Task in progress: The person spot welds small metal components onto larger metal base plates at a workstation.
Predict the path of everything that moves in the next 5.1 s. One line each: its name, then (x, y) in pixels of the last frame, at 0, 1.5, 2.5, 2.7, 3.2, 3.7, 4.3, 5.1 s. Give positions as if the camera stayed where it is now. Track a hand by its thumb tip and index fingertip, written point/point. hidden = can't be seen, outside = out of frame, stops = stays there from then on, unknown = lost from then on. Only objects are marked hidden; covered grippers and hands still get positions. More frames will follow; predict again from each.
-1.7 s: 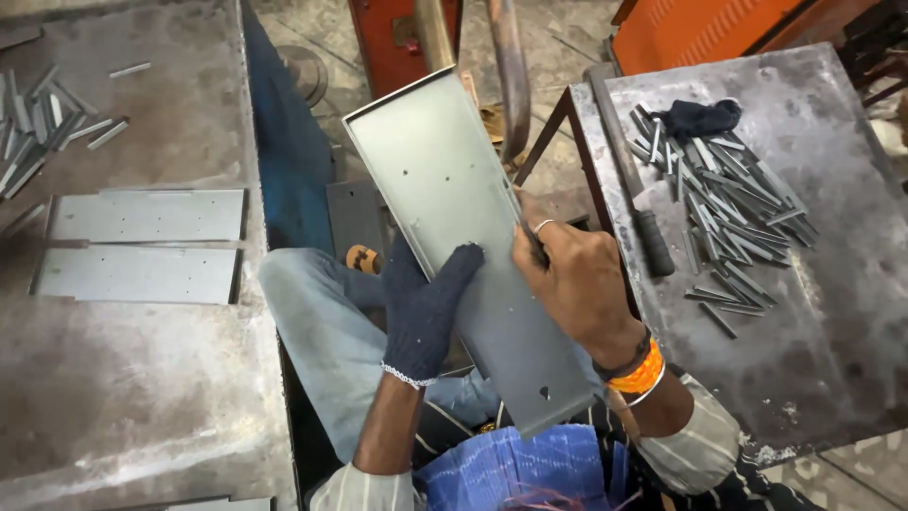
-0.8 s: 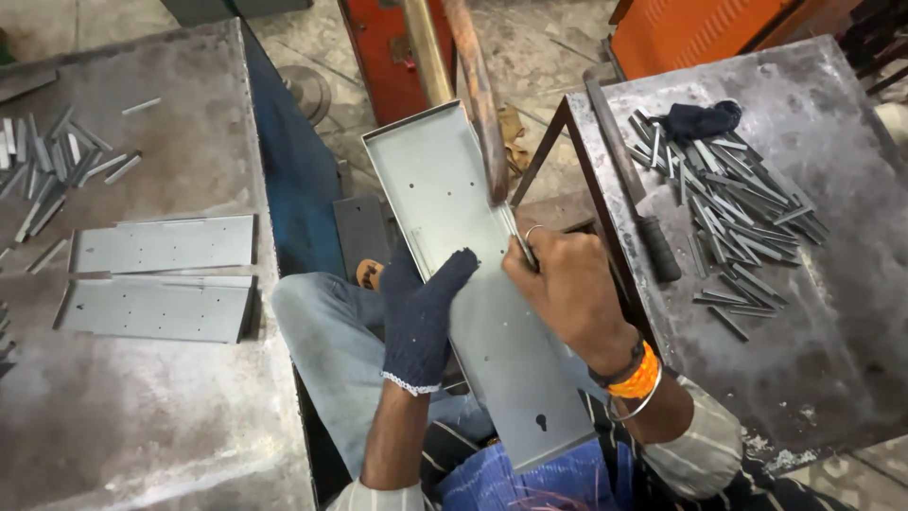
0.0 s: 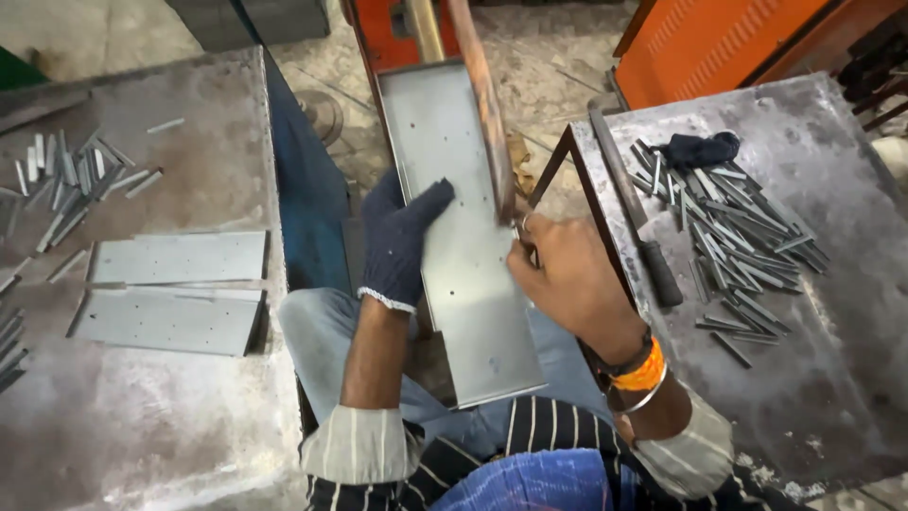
grey metal base plate: (458, 234) outside outside stops
grey metal base plate: (166, 321) (166, 321) (190, 378) (199, 416) (287, 289) (331, 345) (465, 306) (484, 310)
small flat metal gauge piece: (528, 248) (270, 477) (347, 356) (367, 316) (405, 273) (417, 272) (564, 272) (629, 232)
left hand: (442, 183)/(439, 164) outside (225, 403)/(224, 389) (159, 449)/(227, 379) (281, 283)/(307, 271) (287, 336)/(330, 293) (434, 281)/(433, 268) (451, 295)/(450, 283)
right hand: (514, 247)/(525, 238) (280, 481)/(301, 474) (353, 366)/(362, 372) (373, 318)/(377, 326) (409, 274)/(415, 288) (424, 272)/(423, 282) (566, 278)/(560, 280) (630, 250)/(627, 253)

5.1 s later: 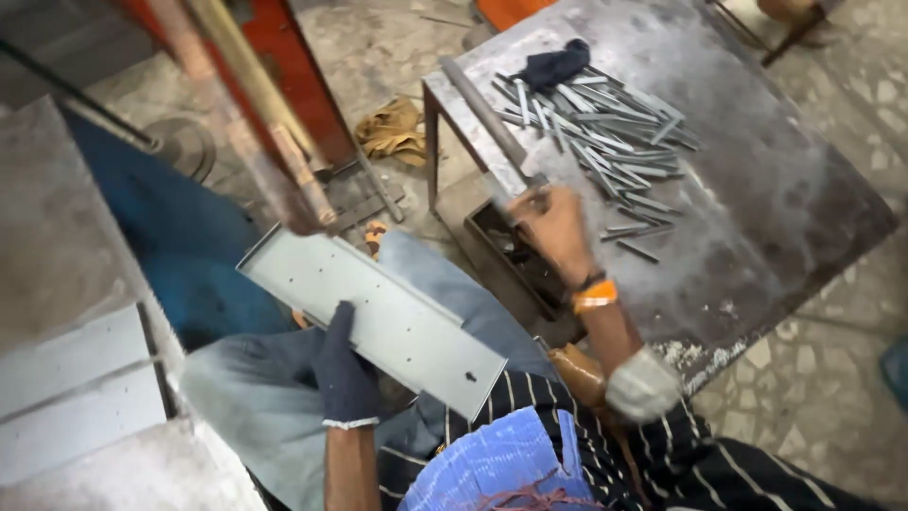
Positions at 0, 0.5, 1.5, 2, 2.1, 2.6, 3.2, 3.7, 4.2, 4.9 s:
grey metal base plate: (372, 319) (279, 370) (204, 409) (244, 382) (248, 383) (260, 377) (238, 350) (214, 307) (237, 304) (154, 452)
small flat metal gauge piece: (508, 189) (356, 329) (347, 314) (390, 294) (388, 291) (386, 281) (397, 288) (374, 264) (390, 275) (281, 315)
narrow metal channel strip: hidden (328, 324) (315, 294) (352, 261) (351, 259) (355, 253) (357, 249) (345, 236) hidden hidden
left hand: (343, 310)/(344, 295) (332, 334)/(341, 322) (309, 346)/(314, 334) (339, 326)/(340, 312) (335, 322)/(335, 304) (334, 312)/(336, 294) (297, 281)/(305, 262) (267, 233)/(272, 220) (271, 237)/(272, 208) (224, 374)/(212, 351)
right hand: (514, 208)/(514, 210) (347, 344)/(359, 323) (331, 313)/(317, 280) (365, 290)/(371, 271) (365, 287)/(377, 277) (361, 279)/(401, 290) (373, 280)/(397, 273) (354, 264)/(352, 234) (371, 267)/(380, 250) (249, 332)/(291, 314)

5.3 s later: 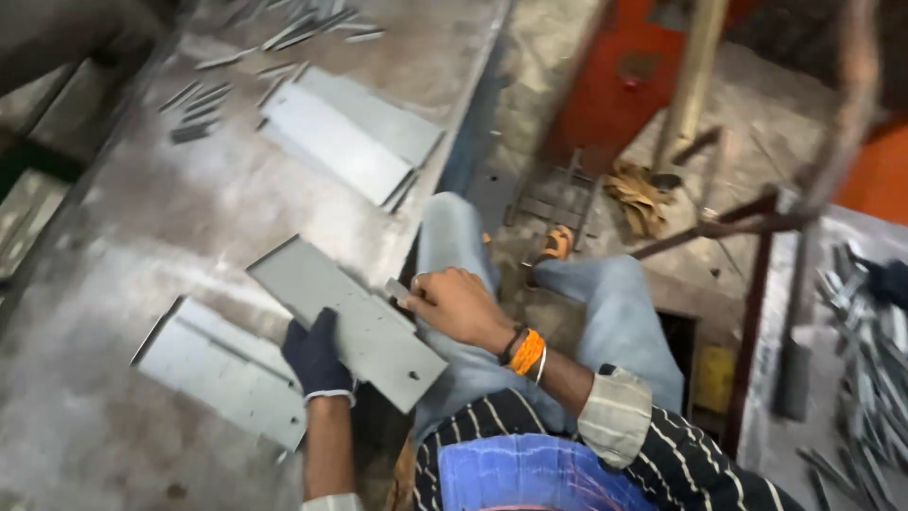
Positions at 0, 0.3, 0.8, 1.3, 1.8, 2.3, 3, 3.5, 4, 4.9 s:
grey metal base plate: (348, 324) (243, 371) (216, 358) (216, 358) (216, 358) (216, 358) hidden hidden hidden hidden
grey metal base plate: (338, 142) (338, 142) (338, 142) (349, 171) (349, 181) (338, 148) (571, 296) (648, 339) (686, 331) (659, 312)
small flat metal gauge piece: (400, 292) (384, 307) (424, 302) (444, 289) (457, 277) (467, 262) (628, 317) (824, 339) (815, 331) (659, 328)
left hand: (328, 313)/(320, 304) (226, 376)/(194, 383) (397, 225)/(373, 195) (393, 230)/(387, 178) (360, 188)/(372, 162) (341, 141)/(327, 144) (552, 254)/(556, 242) (625, 294)/(626, 286) (651, 297)/(650, 288) (619, 304)/(615, 292)
right hand: (403, 304)/(421, 307) (389, 318)/(404, 322) (421, 302)/(435, 312) (442, 289)/(451, 301) (454, 275)/(462, 288) (463, 263)/(469, 276) (630, 314)/(622, 324) (817, 356)/(828, 368) (793, 322)/(787, 332) (653, 314)/(658, 309)

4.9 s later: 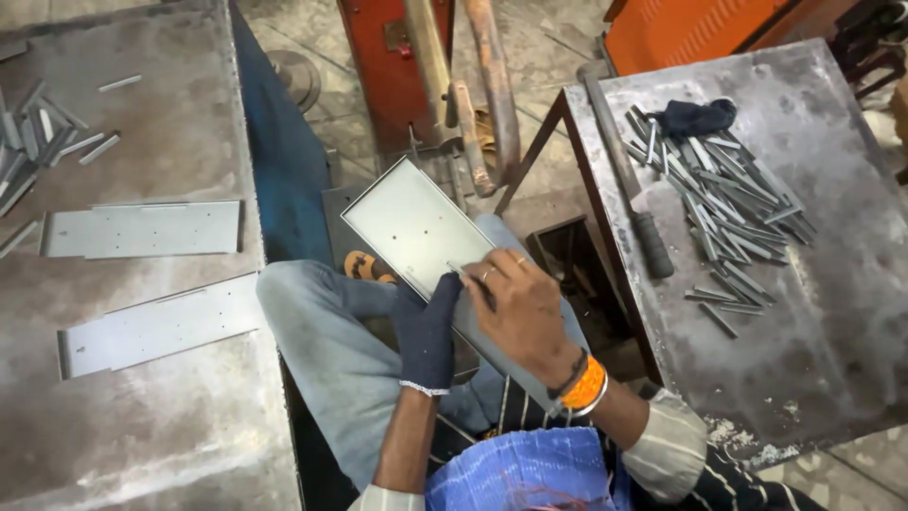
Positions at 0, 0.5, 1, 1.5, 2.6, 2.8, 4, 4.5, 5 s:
grey metal base plate: (457, 284) (449, 284) (471, 268) (475, 265) (464, 220) (460, 216) (304, 349) outside outside
small flat metal gauge piece: (480, 290) (500, 262) (534, 251) (527, 242) (532, 243) (529, 241) (350, 294) (277, 438) (289, 391)
narrow metal channel strip: (460, 273) (481, 237) (510, 209) (507, 207) (514, 204) (513, 203) hidden hidden hidden
left hand: (451, 280)/(447, 269) (437, 277)/(435, 266) (471, 266)/(457, 238) (470, 261)/(456, 242) (446, 192)/(444, 170) (442, 178)/(441, 156) (302, 329)/(286, 318) outside (228, 374)/(196, 362)
right hand: (468, 280)/(469, 273) (485, 261)/(507, 264) (515, 242)/(542, 264) (507, 231)/(529, 253) (522, 241)/(527, 211) (517, 242)/(519, 196) (351, 315)/(386, 311) (286, 443)/(301, 436) (295, 393)/(291, 381)

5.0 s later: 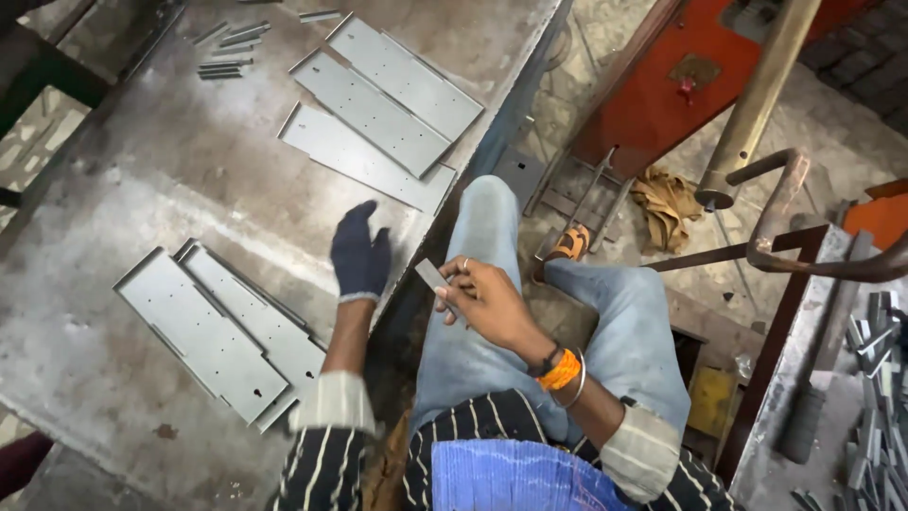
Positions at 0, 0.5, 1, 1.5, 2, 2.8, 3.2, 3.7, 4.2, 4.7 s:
grey metal base plate: (370, 112) (370, 112) (391, 132) (427, 129) (704, 141) outside outside outside outside outside
small flat metal gauge piece: (436, 284) (468, 285) (464, 289) (485, 277) (549, 231) (835, 390) (858, 402) (890, 419) outside (718, 339)
narrow metal channel strip: hidden hidden hidden hidden hidden hidden hidden hidden (885, 422) (705, 325)
left hand: (383, 230)/(372, 203) (374, 200)/(374, 146) (353, 209)/(382, 153) (361, 207)/(373, 145) (451, 139)/(453, 134) (710, 319)/(705, 322) (709, 346)/(702, 340) (715, 340)/(709, 338) (692, 323)/(686, 309) (675, 326)/(676, 320)
right hand: (441, 290)/(440, 278) (470, 287)/(470, 281) (466, 292)/(464, 287) (488, 281)/(485, 275) (553, 239)/(553, 231) (816, 383)/(805, 413) (846, 433)/(896, 428) (883, 459)/(889, 453) outside (701, 338)/(711, 334)

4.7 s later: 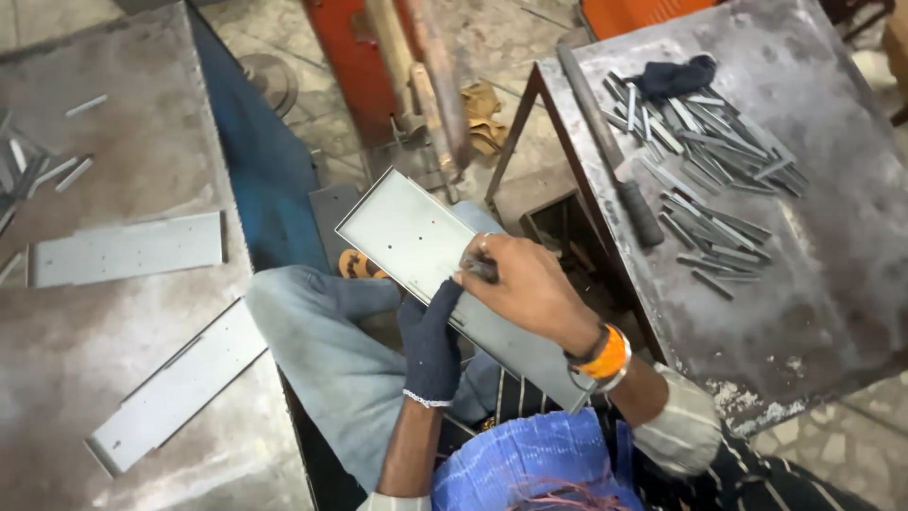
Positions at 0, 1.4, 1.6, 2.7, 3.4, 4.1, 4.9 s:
grey metal base plate: (461, 288) (390, 290) (392, 280) (455, 278) (419, 212) (435, 245) (217, 500)
small flat metal gauge piece: (480, 267) (455, 257) (459, 262) (507, 247) (499, 232) (509, 272) (249, 443)
narrow metal channel strip: (463, 265) (427, 248) (433, 234) (485, 212) (479, 194) hidden hidden
left hand: (447, 283)/(453, 272) (392, 298)/(390, 286) (396, 287)/(398, 273) (444, 257)/(431, 233) (409, 179)/(399, 148) (422, 220)/(418, 195) (200, 506)/(189, 503)
right hand: (466, 278)/(474, 265) (439, 263)/(464, 224) (442, 263)/(443, 227) (482, 241)/(510, 251) (484, 233)/(490, 210) (499, 270)/(495, 230) (253, 448)/(277, 441)

